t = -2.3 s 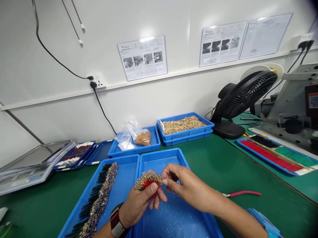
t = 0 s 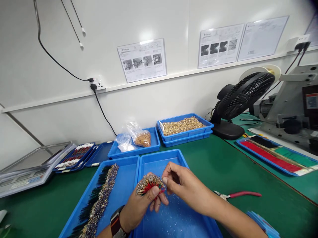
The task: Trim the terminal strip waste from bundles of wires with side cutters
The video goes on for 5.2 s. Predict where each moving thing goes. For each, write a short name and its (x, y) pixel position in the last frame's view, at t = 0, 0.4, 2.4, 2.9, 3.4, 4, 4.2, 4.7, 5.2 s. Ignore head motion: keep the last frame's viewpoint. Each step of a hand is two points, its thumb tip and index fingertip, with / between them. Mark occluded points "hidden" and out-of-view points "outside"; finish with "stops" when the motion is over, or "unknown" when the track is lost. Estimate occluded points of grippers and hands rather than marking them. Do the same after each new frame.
bundle of red and green wires with metal terminals: (150, 186) (150, 187) hidden hidden (150, 181) (148, 167) (123, 159) (136, 181) (146, 191)
red-handled side cutters: (238, 194) (238, 194) (238, 194) (238, 194) (238, 194) (224, 178) (225, 183) (191, 187) (187, 193)

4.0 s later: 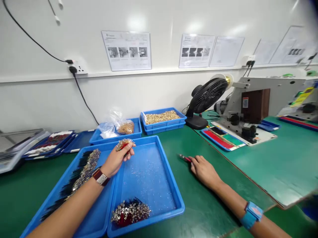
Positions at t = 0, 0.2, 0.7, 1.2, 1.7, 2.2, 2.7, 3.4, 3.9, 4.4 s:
bundle of red and green wires with metal terminals: (125, 145) (102, 136) (113, 153) (122, 165) (124, 165) (123, 166) (123, 165) (123, 166) (126, 168) (125, 169)
red-handled side cutters: (188, 159) (188, 162) (161, 164) (158, 169) (157, 170) (156, 170) (155, 172) (157, 173) (156, 175) (156, 177)
left hand: (134, 142)/(136, 146) (112, 132)/(116, 144) (125, 152)/(125, 161) (132, 163)/(131, 173) (132, 163)/(131, 176) (132, 163)/(132, 178) (131, 163)/(132, 176) (131, 165)/(132, 172) (135, 169)/(131, 179) (133, 170)/(130, 181)
right hand: (190, 163)/(187, 159) (187, 166)/(187, 163) (151, 171)/(145, 162) (146, 168)/(148, 161) (147, 169)/(149, 161) (146, 170)/(147, 159) (145, 171)/(146, 161) (146, 168)/(149, 164) (146, 173)/(147, 164) (145, 174)/(148, 167)

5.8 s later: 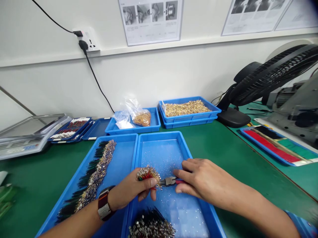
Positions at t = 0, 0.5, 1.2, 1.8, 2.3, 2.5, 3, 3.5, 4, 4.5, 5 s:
left hand: (160, 179)/(154, 192) (161, 179)/(156, 183) (158, 176)/(156, 189) (158, 178)/(156, 186) (158, 179)/(153, 192) (158, 179)/(154, 191) (160, 178)/(156, 187) (159, 180)/(156, 190) (160, 178)/(157, 185) stops
right hand: (175, 190)/(180, 180) (176, 185)/(179, 173) (176, 185)/(180, 176) (175, 185)/(177, 172) (176, 187)/(175, 173) (175, 187)/(176, 175) (176, 185)/(178, 173) (176, 188)/(179, 179) (175, 183)/(176, 169) (176, 185)/(180, 176) (177, 184)/(179, 172)

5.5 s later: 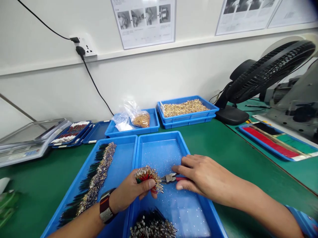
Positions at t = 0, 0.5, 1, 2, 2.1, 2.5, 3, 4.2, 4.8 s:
right hand: (174, 187)/(175, 174) (175, 185)/(179, 175) (175, 184)/(175, 170) (176, 185)/(179, 175) (176, 185)/(178, 172) (175, 187)/(176, 173) (176, 188)/(181, 178) (176, 186)/(182, 178) (176, 192)/(181, 181)

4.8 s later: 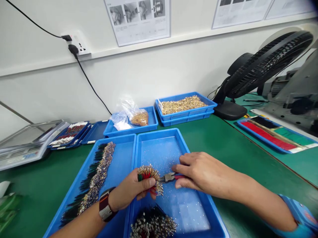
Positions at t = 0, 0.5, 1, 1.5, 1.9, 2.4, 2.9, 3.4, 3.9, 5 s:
bundle of red and green wires with metal terminals: (150, 177) (150, 178) (150, 177) (150, 179) (151, 182) (146, 179) (146, 182) (152, 186) (151, 185) (150, 179)
red-handled side cutters: (177, 176) (179, 172) (179, 177) (178, 174) (178, 177) (180, 171) (180, 176) (178, 179) (178, 182) (178, 179)
left hand: (158, 179)/(157, 188) (159, 181)/(157, 188) (158, 177)/(159, 185) (159, 181)/(157, 189) (159, 184)/(156, 193) (150, 179)/(155, 184) (151, 182)/(155, 187) (160, 189)/(155, 199) (159, 180)/(155, 198) (158, 174)/(157, 185)
right hand: (175, 188)/(180, 177) (176, 180)/(179, 170) (176, 186)/(184, 179) (174, 183)/(177, 172) (176, 189)/(180, 178) (177, 180)/(180, 173) (178, 184)/(179, 177) (175, 189)/(180, 178) (175, 192)/(180, 183) (176, 189)/(183, 182)

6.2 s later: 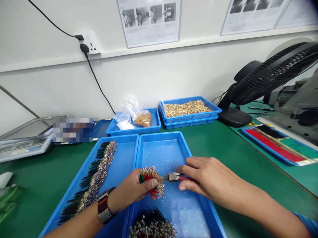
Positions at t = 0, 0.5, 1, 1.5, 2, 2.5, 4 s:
bundle of red and green wires with metal terminals: (152, 180) (152, 182) (151, 184) (153, 186) (151, 189) (153, 184) (154, 192)
red-handled side cutters: (182, 177) (174, 176) (174, 191) (185, 179) (183, 183) (184, 182) (181, 183)
left hand: (160, 179)/(159, 189) (160, 187)/(157, 187) (159, 185)/(161, 191) (162, 188)/(159, 196) (159, 193)/(161, 195) (161, 184)/(160, 191) (163, 193)/(153, 206)
right hand: (178, 187)/(181, 178) (161, 185)/(170, 188) (170, 186)/(166, 187) (182, 190)/(180, 174) (179, 193)/(178, 178) (180, 191)/(189, 184) (176, 193)/(181, 181)

